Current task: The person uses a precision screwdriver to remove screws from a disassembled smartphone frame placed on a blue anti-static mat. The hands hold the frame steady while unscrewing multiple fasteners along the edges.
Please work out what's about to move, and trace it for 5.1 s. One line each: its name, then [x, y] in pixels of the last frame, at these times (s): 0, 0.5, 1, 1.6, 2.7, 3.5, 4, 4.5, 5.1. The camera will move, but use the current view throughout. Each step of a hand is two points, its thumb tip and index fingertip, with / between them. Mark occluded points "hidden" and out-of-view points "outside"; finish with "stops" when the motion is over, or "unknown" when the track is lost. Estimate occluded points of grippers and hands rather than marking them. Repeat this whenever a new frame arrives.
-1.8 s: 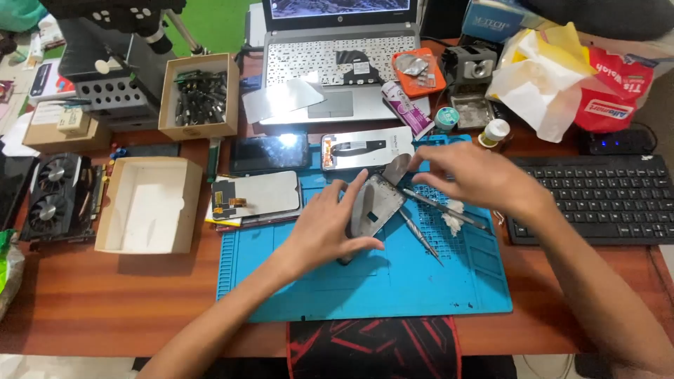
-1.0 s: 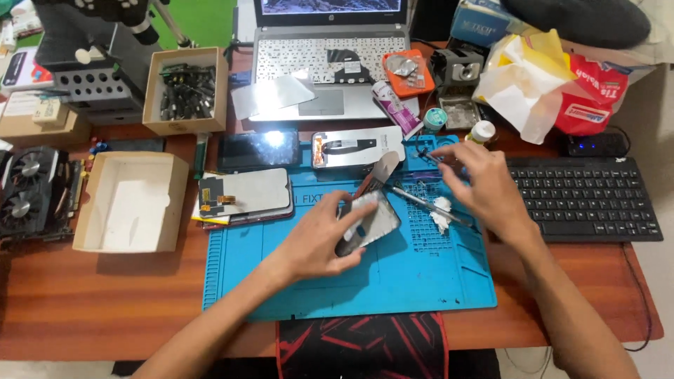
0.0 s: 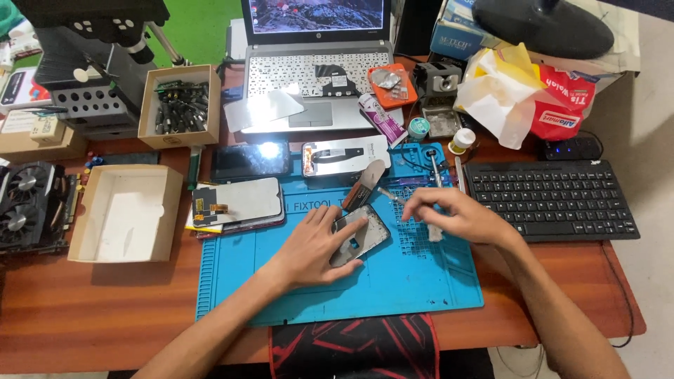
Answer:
smartphone frame: [356, 236] [357, 244] [353, 246] [353, 245] [353, 245] [341, 237] stops
long silver scraper tool: [413, 211] [415, 205] [369, 201] [370, 152] [349, 167] [413, 260] [407, 260] [412, 271] [410, 264]
flat metal pry blade with brown grip: [364, 185] [364, 185] [350, 197] [351, 162] [329, 165] [339, 168] stops
left hand: [360, 266]/[367, 222] [358, 276]/[368, 233] [354, 274]/[362, 235] [353, 276]/[364, 233] [355, 275]/[364, 236] [357, 258]/[352, 215] stops
right hand: [414, 210]/[404, 218] [387, 209]/[388, 208] [372, 194]/[353, 197] [365, 171]/[366, 157] [337, 175]/[345, 170] [387, 243]/[386, 240] [388, 243]/[387, 245] [389, 256]/[388, 253] [388, 244]/[392, 246]

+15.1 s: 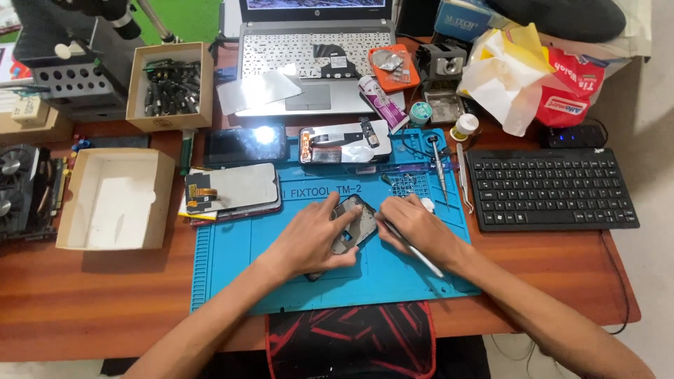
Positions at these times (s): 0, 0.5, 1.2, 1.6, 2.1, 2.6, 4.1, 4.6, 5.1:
long silver scraper tool: [410, 246] [417, 252] [416, 243] [424, 253] [416, 249] [415, 250] [405, 235] [420, 258] [424, 261]
right hand: [378, 222]/[387, 226] [381, 224]/[393, 231] [382, 221]/[388, 223] [387, 230]/[394, 231] [383, 225]/[391, 230] [380, 221]/[390, 230] [371, 214]/[379, 220] [385, 234]/[393, 238] [389, 231]/[395, 235]

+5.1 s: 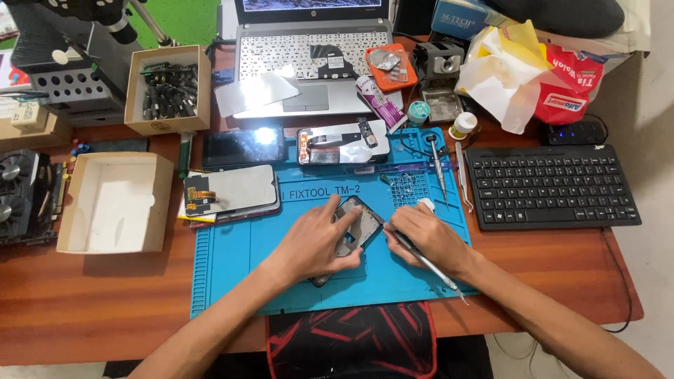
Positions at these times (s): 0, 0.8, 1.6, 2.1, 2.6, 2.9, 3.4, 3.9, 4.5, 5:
long silver scraper tool: [423, 261] [411, 249] [408, 246] [408, 246] [411, 248] [427, 256] [422, 256] [413, 248] [425, 261] [415, 248]
right hand: [387, 231]/[393, 236] [372, 218]/[382, 225] [369, 217]/[378, 222] [368, 217]/[379, 223] [371, 218]/[381, 226] [383, 226]/[394, 231] [380, 225]/[391, 231] [374, 216]/[384, 224] [382, 229]/[394, 236] [376, 220]/[383, 225]

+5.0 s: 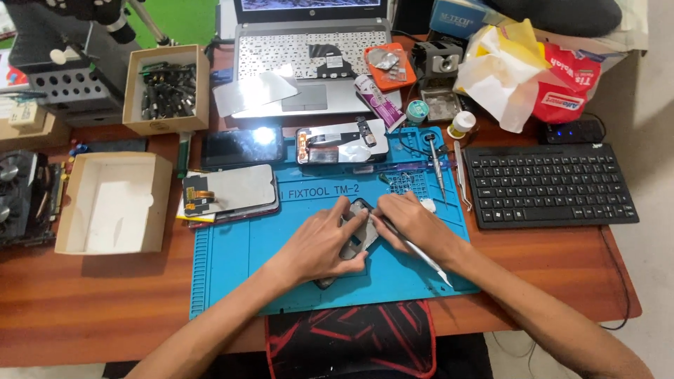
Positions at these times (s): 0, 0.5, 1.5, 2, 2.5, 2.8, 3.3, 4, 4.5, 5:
long silver scraper tool: [414, 247] [418, 247] [420, 236] [416, 244] [414, 245] [410, 242] [413, 244] [411, 245] [409, 240] [414, 224]
left hand: [368, 255]/[367, 214] [367, 255]/[366, 215] [361, 253]/[363, 216] [362, 256]/[363, 217] [362, 255]/[365, 217] [361, 255]/[364, 216] [362, 255]/[364, 217] [362, 255]/[364, 217] [362, 255]/[362, 218] [354, 253]/[358, 217]

